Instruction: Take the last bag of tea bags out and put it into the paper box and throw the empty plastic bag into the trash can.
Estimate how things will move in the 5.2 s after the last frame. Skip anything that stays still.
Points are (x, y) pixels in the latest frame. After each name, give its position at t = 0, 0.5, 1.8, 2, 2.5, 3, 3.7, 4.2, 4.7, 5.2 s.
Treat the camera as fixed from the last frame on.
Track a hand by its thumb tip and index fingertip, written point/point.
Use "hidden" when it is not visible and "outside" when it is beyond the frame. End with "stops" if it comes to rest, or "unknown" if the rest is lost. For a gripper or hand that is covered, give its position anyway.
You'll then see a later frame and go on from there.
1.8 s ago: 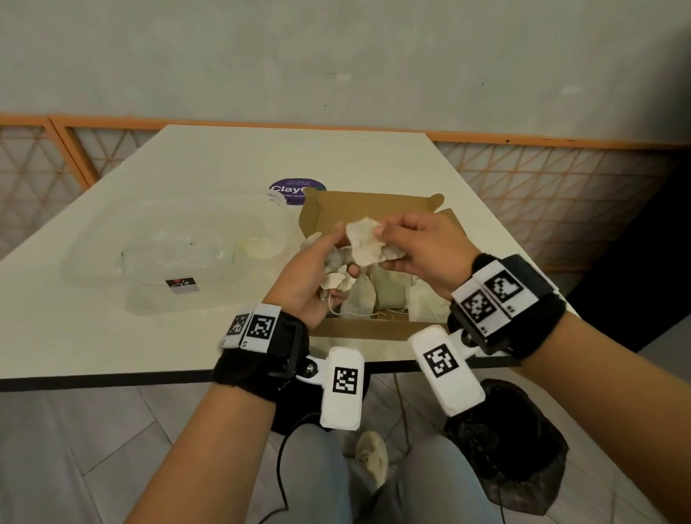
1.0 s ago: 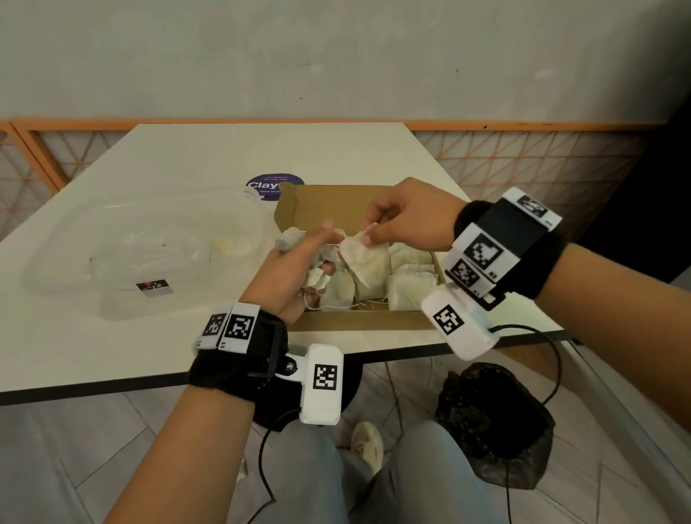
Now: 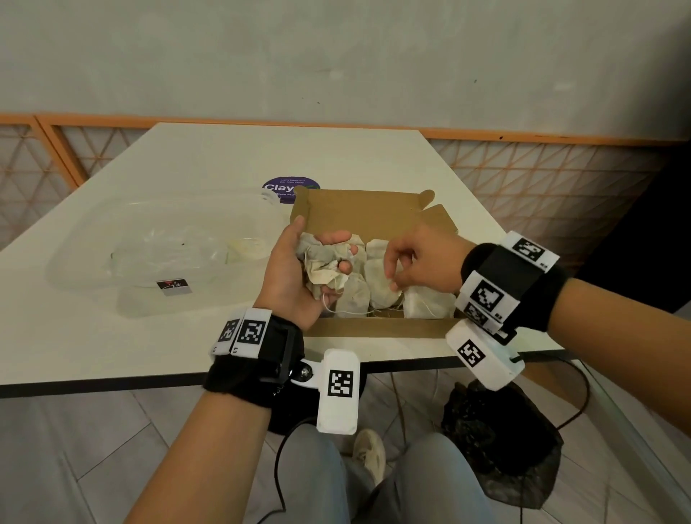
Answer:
bunch of tea bags: (326, 265) (326, 260) (309, 259) (301, 254) (304, 253) (343, 265) (335, 274) (334, 285) (340, 288) (314, 262)
white tea bag: hidden hidden (353, 284) (336, 287) (344, 293) (353, 299) stops
grayish tea bag: hidden hidden hidden hidden hidden hidden (370, 237) (359, 238) (374, 240) (370, 257)
left hand: (304, 216)/(348, 237) (312, 218)/(336, 238) (296, 217)/(320, 223) (286, 211)/(310, 213) (294, 207)/(316, 215) (343, 223)/(363, 233) (354, 237)/(357, 244) (359, 248)/(360, 246) (363, 249)/(365, 248) (315, 219)/(326, 219)
right hand: (389, 287)/(388, 277) (319, 282)/(326, 258) (355, 266)/(356, 261) (331, 270)/(337, 263) (319, 290)/(319, 281) (364, 241)/(371, 225) (382, 240)/(384, 230) (371, 240)/(372, 226) (379, 228)/(382, 217) (376, 244)/(380, 237)

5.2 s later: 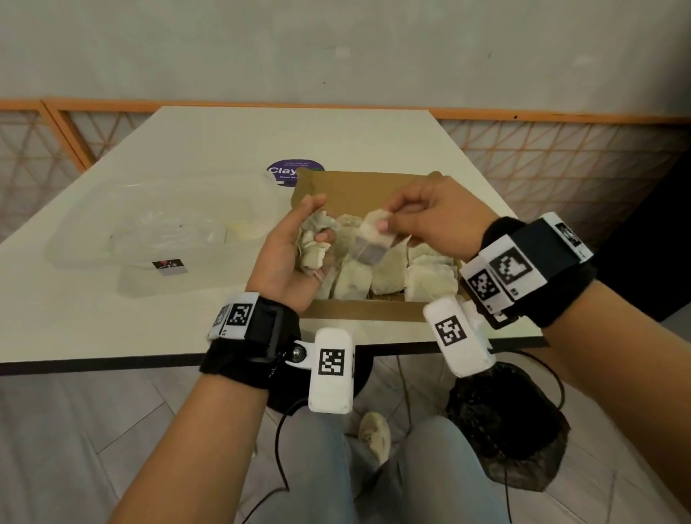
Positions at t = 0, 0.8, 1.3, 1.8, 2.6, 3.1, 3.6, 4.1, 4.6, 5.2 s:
bunch of tea bags: (314, 244) (281, 229) (297, 221) (343, 225) (352, 260) (341, 255) (329, 250) (328, 239) (340, 234) (358, 249)
grayish tea bag: (371, 239) (327, 261) (321, 287) hidden hidden hidden hidden hidden hidden hidden
white tea bag: hidden hidden hidden hidden (390, 214) (391, 242) (398, 235) (387, 272) stops
left hand: (315, 200)/(326, 200) (272, 185)/(291, 185) (293, 189)/(304, 179) (337, 212)/(346, 194) (395, 232)/(373, 232) (399, 260)/(369, 259) (348, 205)/(351, 225) (336, 198)/(346, 218) (348, 220)/(367, 209) (381, 192)/(383, 196)
right hand: (378, 226)/(382, 219) (327, 246)/(327, 241) (318, 276)/(311, 280) (363, 224)/(365, 219) (395, 197)/(395, 195) (388, 231)/(382, 194) (399, 243)/(386, 216) (389, 264)/(375, 241) (387, 224)/(382, 203) (395, 195)/(403, 191)

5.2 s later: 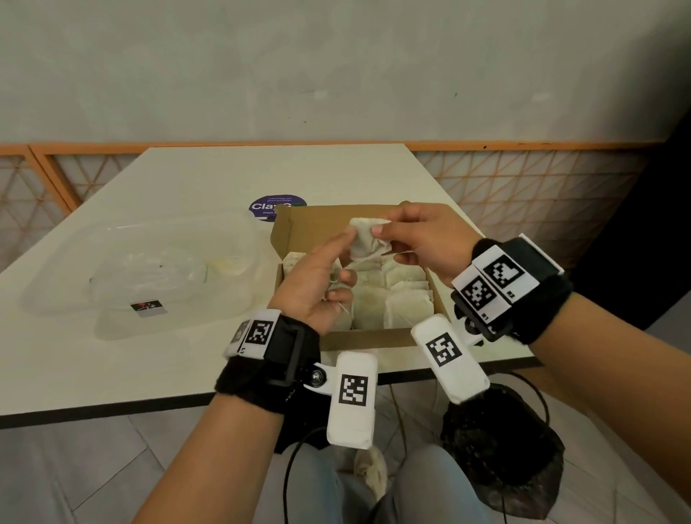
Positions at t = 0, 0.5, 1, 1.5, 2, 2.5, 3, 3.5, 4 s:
bunch of tea bags: (336, 283) (334, 288) (317, 283) (299, 279) hidden hidden hidden hidden hidden
white tea bag: (368, 239) (363, 236) (368, 253) (364, 309) (367, 312) (367, 312) (367, 312) hidden hidden
white tea bag: hidden hidden hidden hidden (337, 252) (356, 255) (382, 260) (370, 312) (363, 303)
left hand: (355, 229)/(357, 232) (356, 234)/(360, 239) (356, 238)/(355, 246) (306, 237)/(309, 237) (331, 228)/(347, 232) (365, 244)/(355, 241) (349, 225)/(351, 224) (291, 251)/(290, 238) (303, 277)/(303, 253)
right hand: (368, 231)/(375, 227) (370, 235)/(373, 238) (369, 243)/(374, 248) (371, 306)/(366, 294) (337, 254)/(340, 255) (358, 230)/(362, 218) (376, 243)/(378, 243) (361, 306)/(361, 303) (416, 285)/(414, 262)

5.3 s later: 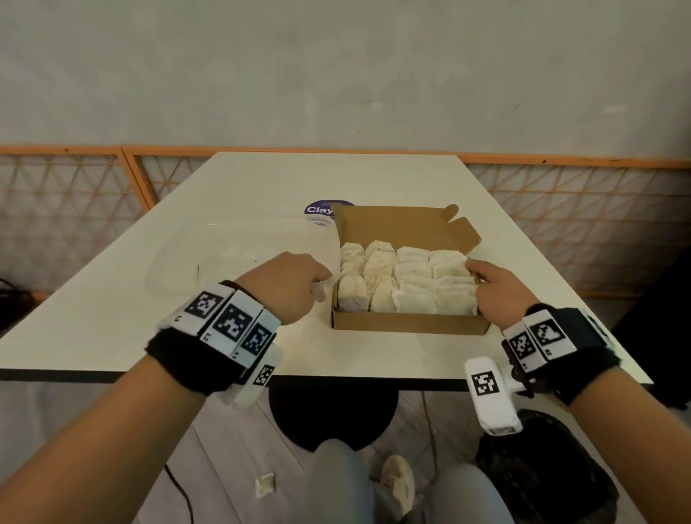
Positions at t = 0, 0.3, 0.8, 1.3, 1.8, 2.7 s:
clear plastic zip bag: (232, 265) (232, 265) (241, 274) (282, 206) (356, 190) (412, 130)
left hand: (313, 288)/(322, 288) (268, 233)/(268, 238) (257, 270)/(242, 275) (270, 215)/(259, 205) (355, 186)/(351, 193) (405, 179)/(408, 169)
right hand: (480, 291)/(464, 266) (425, 229)/(418, 208) (311, 291)/(304, 283) (331, 192)/(354, 182) (367, 179)/(381, 176) (414, 203)/(401, 184)

